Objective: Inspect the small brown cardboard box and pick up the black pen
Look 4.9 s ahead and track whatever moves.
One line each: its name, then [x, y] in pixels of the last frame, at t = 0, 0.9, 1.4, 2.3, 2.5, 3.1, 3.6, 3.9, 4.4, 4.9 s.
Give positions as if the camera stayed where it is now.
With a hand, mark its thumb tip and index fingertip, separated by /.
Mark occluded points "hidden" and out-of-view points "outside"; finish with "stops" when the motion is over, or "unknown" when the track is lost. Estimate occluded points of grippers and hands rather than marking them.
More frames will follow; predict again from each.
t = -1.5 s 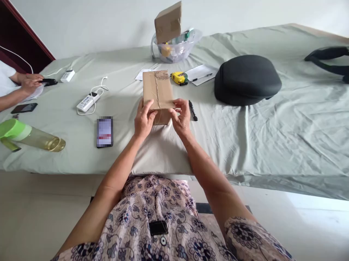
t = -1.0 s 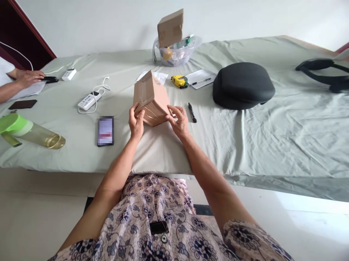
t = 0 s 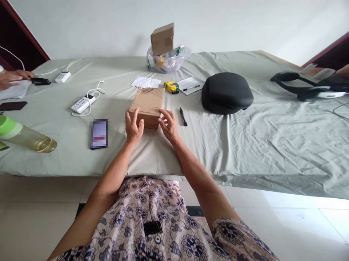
small brown cardboard box: [147, 107] [147, 105] [146, 104] [141, 105] [141, 106] [145, 109] [154, 113] [154, 114] [153, 112] [148, 111]
left hand: [143, 119]/[137, 109] [141, 119]/[139, 110] [141, 118]/[137, 110] [150, 122]/[142, 111] [148, 123]/[141, 112] [141, 127]/[141, 116] [142, 128]/[146, 122] [140, 127]/[143, 120] [143, 131]/[136, 121] [128, 121]/[127, 117]
right hand: [158, 118]/[158, 109] [155, 125]/[159, 107] [154, 125]/[158, 106] [146, 127]/[149, 112] [142, 129]/[147, 112] [147, 126]/[147, 117] [155, 118]/[155, 119] [178, 109]/[178, 108] [179, 108]/[172, 116] [163, 119]/[172, 102]

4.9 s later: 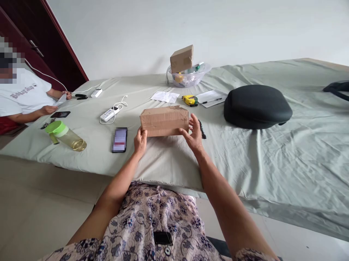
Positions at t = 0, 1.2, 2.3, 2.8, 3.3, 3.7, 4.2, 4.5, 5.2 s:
right hand: [179, 129]/[189, 114] [174, 139]/[179, 129] [178, 128]/[173, 122] [172, 139]/[172, 136] [172, 138]/[173, 134] [161, 137]/[174, 123] [169, 134]/[172, 125] [168, 133]/[170, 131] [168, 134]/[178, 126]

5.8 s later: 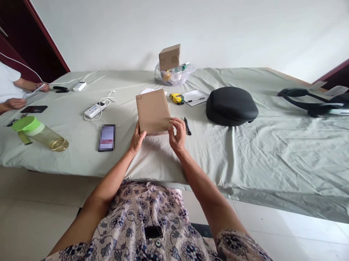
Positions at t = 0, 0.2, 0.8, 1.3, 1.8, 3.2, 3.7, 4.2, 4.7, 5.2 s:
small brown cardboard box: [153, 112] [154, 113] [158, 114] [157, 117] [158, 117] [160, 117] [159, 117] [159, 114] [149, 111] [150, 111]
left hand: [145, 131]/[144, 118] [145, 133]/[140, 119] [143, 132]/[141, 127] [142, 129]/[141, 128] [145, 132]/[142, 127] [142, 113]/[145, 106] [145, 126]/[142, 115] [144, 135]/[144, 128] [146, 128]/[131, 114] [156, 134]/[137, 115]
right hand: [170, 127]/[168, 122] [171, 123]/[172, 118] [172, 123]/[172, 125] [176, 123]/[174, 129] [175, 124]/[174, 127] [180, 114]/[175, 105] [170, 134]/[169, 119] [165, 140]/[170, 119] [159, 135]/[160, 124] [161, 124]/[164, 113]

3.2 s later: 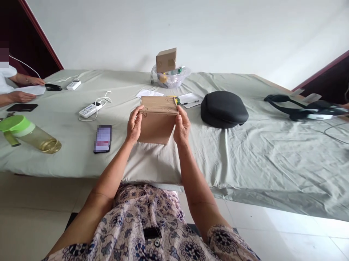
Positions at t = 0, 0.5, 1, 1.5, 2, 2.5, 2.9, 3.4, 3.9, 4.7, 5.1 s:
small brown cardboard box: [158, 119] [157, 118] [156, 116] [147, 112] [147, 112] [155, 115] [155, 115] [157, 115] [152, 112] [140, 108] [145, 111]
left hand: [140, 114]/[143, 107] [143, 127]/[140, 116] [141, 136]/[141, 129] [144, 129]/[128, 115] [153, 136]/[134, 116] [154, 137]/[140, 119] [150, 136]/[142, 119] [149, 136]/[142, 120] [146, 132]/[139, 118] [142, 128]/[133, 118] [140, 127]/[126, 118]
right hand: [178, 116]/[173, 107] [167, 135]/[166, 121] [162, 142]/[166, 121] [157, 136]/[157, 126] [158, 126]/[161, 114] [170, 121]/[178, 109] [148, 116]/[161, 104] [172, 111]/[172, 104] [158, 133]/[158, 121] [153, 134]/[155, 119] [148, 135]/[148, 126]

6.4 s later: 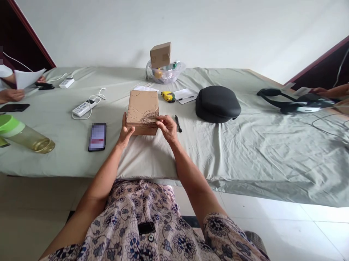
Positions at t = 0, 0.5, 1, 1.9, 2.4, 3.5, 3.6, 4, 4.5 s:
small brown cardboard box: [143, 112] [147, 117] [154, 127] [147, 114] [150, 115] [150, 114] stops
left hand: [133, 127]/[130, 111] [132, 125]/[133, 117] [132, 125]/[137, 120] [123, 119]/[133, 118] [128, 119]/[124, 113] [143, 126]/[141, 115] [142, 126]/[140, 114] [142, 125]/[138, 114] [139, 126]/[127, 111]
right hand: [156, 122]/[155, 119] [161, 119]/[159, 118] [184, 109]/[179, 114] [167, 114]/[171, 109] [164, 115]/[172, 107] [151, 124]/[148, 114] [153, 122]/[149, 114] [167, 115]/[171, 107] [161, 122]/[171, 108]

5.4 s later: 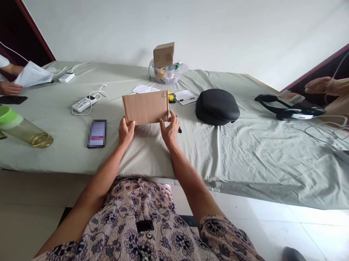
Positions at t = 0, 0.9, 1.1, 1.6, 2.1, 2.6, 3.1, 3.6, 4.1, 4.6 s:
left hand: [133, 121]/[127, 118] [125, 118]/[128, 120] [126, 120]/[128, 119] [126, 121]/[126, 121] [126, 122]/[127, 124] [129, 118]/[126, 115] [126, 118]/[126, 118] [123, 117]/[124, 119] [125, 117]/[124, 119] [126, 121]/[125, 122]
right hand: [160, 119]/[168, 111] [167, 115]/[166, 117] [167, 115]/[166, 117] [164, 121]/[164, 121] [162, 122]/[165, 122] [170, 116]/[168, 117] [172, 116]/[169, 116] [171, 116]/[167, 113] [172, 115]/[168, 116] [172, 115]/[168, 117]

